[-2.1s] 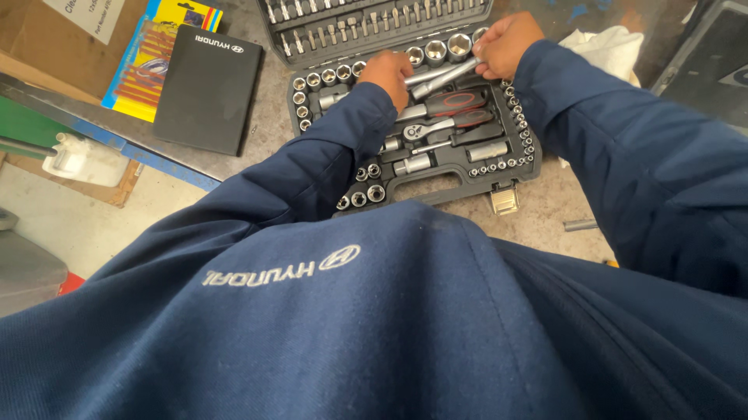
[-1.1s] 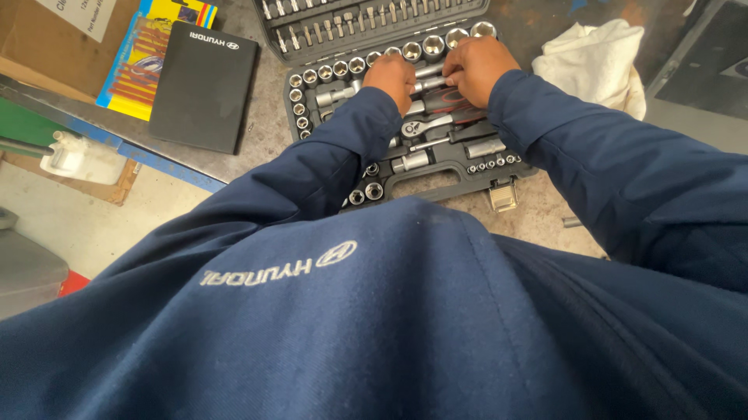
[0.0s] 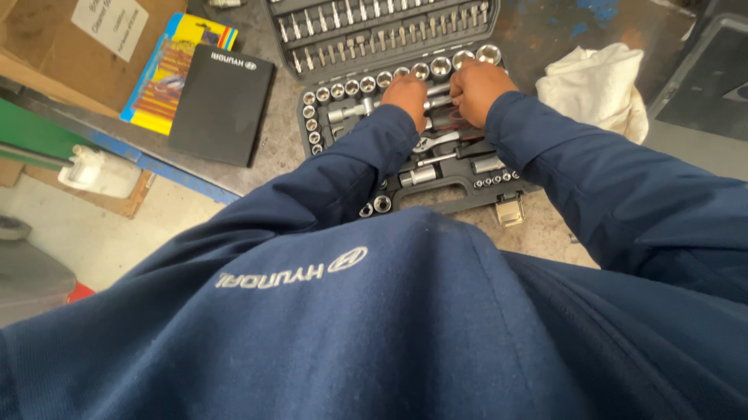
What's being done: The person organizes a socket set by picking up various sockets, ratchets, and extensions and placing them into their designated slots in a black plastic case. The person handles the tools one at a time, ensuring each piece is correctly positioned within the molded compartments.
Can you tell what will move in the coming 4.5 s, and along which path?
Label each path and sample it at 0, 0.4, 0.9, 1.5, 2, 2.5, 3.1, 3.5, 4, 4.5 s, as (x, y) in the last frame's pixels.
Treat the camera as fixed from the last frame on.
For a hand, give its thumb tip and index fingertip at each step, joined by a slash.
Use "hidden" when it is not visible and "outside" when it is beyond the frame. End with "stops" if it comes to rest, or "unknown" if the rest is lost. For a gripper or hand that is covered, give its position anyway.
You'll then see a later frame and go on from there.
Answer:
short chrome extension bar: (450, 99) (452, 100) (450, 96) (449, 96) (448, 94) (449, 96) (466, 98) stops
long chrome bar with sliding T-adapter: (428, 92) (428, 92) (428, 92) (428, 92) (428, 92) (428, 92) (407, 94) (404, 100) (408, 100) (404, 94)
left hand: (419, 117)/(422, 104) (417, 116)/(421, 103) (416, 114)/(423, 100) (418, 121)/(423, 111) (422, 121)/(423, 111) (420, 124)/(425, 108) (343, 107)/(348, 97) (338, 120)/(339, 108) (344, 121)/(341, 107) (349, 108)/(352, 97)
right hand: (457, 104)/(457, 100) (463, 102)/(458, 98) (457, 107)/(456, 96) (461, 108)/(457, 95) (461, 106)/(457, 94) (463, 107)/(456, 96) (407, 108)/(402, 97) (390, 123)/(379, 98) (388, 125)/(377, 97) (429, 91)/(422, 77)

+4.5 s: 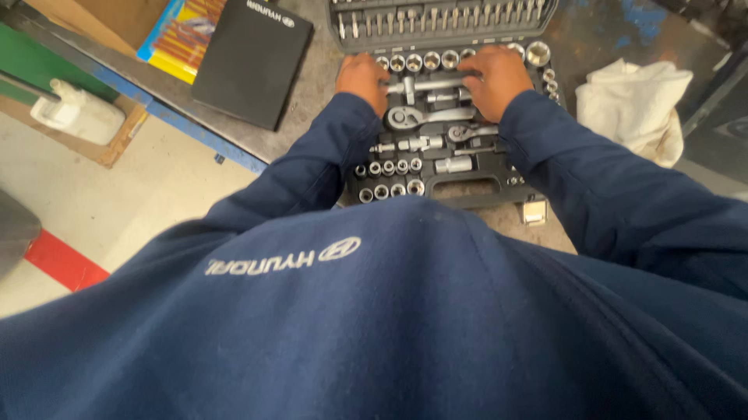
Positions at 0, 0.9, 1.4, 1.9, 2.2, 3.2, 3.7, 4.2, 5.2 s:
left hand: (381, 92)/(386, 81) (383, 93)/(389, 90) (385, 99)/(389, 95) (385, 100)/(388, 94) (384, 102)/(388, 95) (385, 103)/(391, 94) (385, 103)/(391, 93) (386, 103)/(391, 94) (392, 72)/(402, 58)
right hand: (466, 85)/(462, 70) (421, 106)/(411, 88) (418, 111)/(411, 99) (419, 109)/(409, 96) (418, 107)/(407, 97) (417, 107)/(409, 99) stops

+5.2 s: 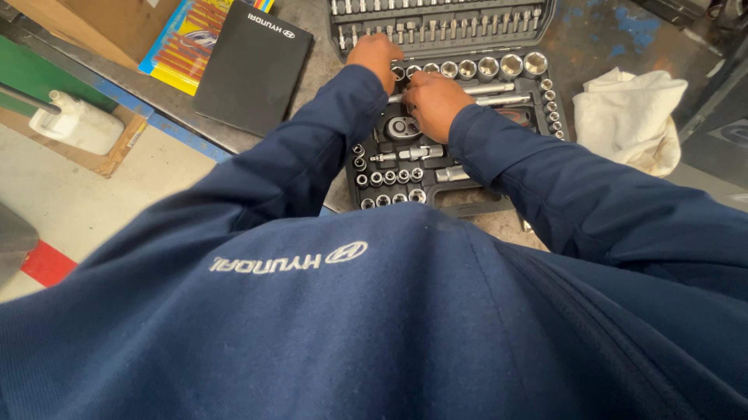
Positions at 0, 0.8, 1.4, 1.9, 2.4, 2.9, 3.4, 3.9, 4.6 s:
left hand: (387, 72)/(397, 57) (396, 84)/(403, 69) (396, 82)/(397, 64) (372, 85)/(382, 69) (378, 82)/(388, 66) (373, 85)/(382, 64) (366, 75)/(377, 61) (365, 81)/(374, 61) (373, 78)/(365, 64)

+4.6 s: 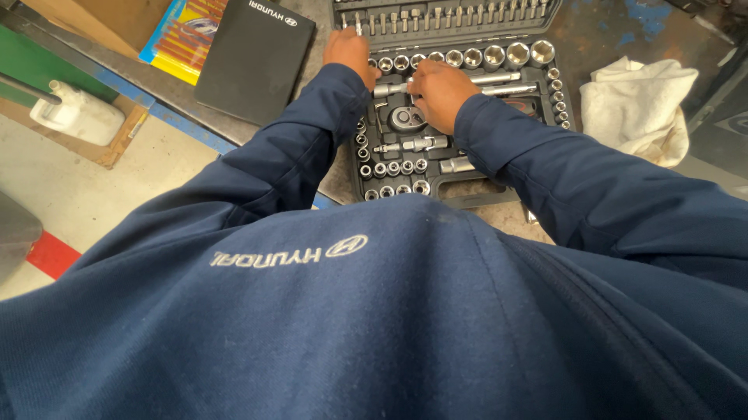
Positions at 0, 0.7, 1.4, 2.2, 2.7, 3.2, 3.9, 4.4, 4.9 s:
long chrome bar with sliding T-adapter: (448, 84) (447, 85) (448, 85) (450, 85) (448, 86) (434, 58) stops
left hand: (373, 72)/(364, 57) (360, 73)/(355, 60) (383, 69)/(391, 61) (399, 72)/(399, 55) (401, 73)/(403, 55) (400, 75)/(396, 53) (425, 101)/(395, 57) (424, 109)/(399, 70) (423, 121)/(405, 86)
right hand: (418, 102)/(410, 91) (419, 104)/(411, 93) (417, 102)/(409, 92) (419, 105)/(410, 98) (417, 103)/(407, 97) (412, 61)/(419, 51) (418, 59)/(409, 49) (422, 63)/(417, 44) (435, 49)/(421, 36)

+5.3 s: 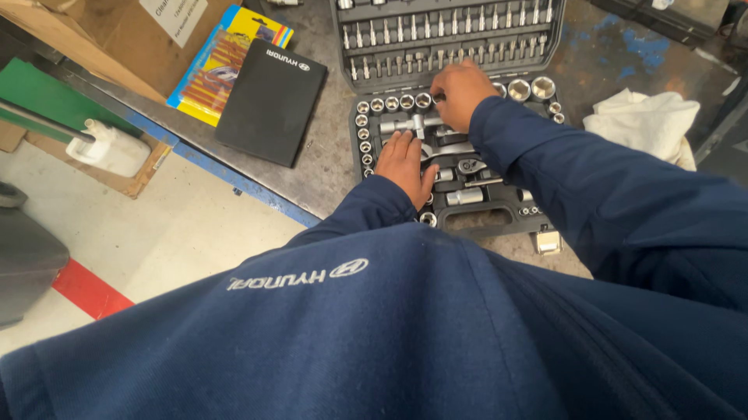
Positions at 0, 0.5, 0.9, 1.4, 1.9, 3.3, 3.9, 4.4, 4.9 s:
right hand: (440, 109)/(436, 96) (461, 99)/(446, 79) (453, 103)/(456, 84) (474, 96)/(482, 81) (475, 102)/(471, 89) (502, 86)/(510, 78) (510, 91)/(503, 73) (521, 97)/(515, 79) (530, 97)/(538, 81)

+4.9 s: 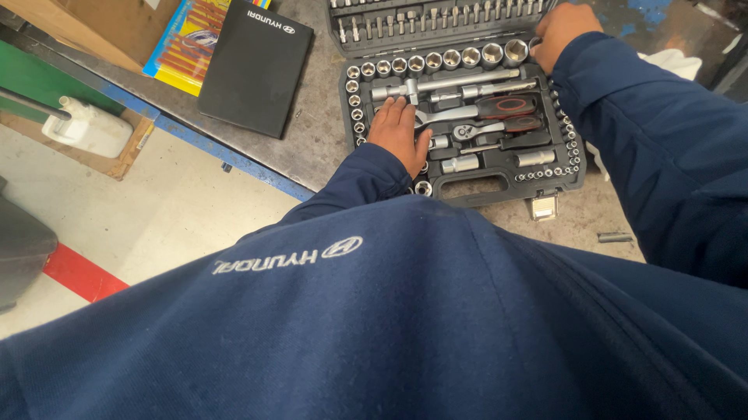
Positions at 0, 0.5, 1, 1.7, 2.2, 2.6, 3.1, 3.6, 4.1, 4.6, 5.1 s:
left hand: (425, 134)/(410, 106) (426, 131)/(411, 102) (429, 137)/(414, 109) (432, 132)/(416, 103) (430, 129)/(415, 99) (426, 123)/(414, 94) (361, 79)/(349, 67) (365, 78)/(350, 67) (365, 93)/(363, 80) (368, 96)/(360, 82) (372, 87)/(363, 78)
right hand: (530, 51)/(540, 33) (539, 46)/(537, 26) (548, 54)/(533, 42) (553, 49)/(541, 31) (546, 46)/(541, 27) (554, 46)/(542, 18) (434, 120)/(428, 103) (417, 141)/(417, 130) (421, 139)/(415, 117) (416, 128)/(411, 106) (417, 128)/(413, 109)

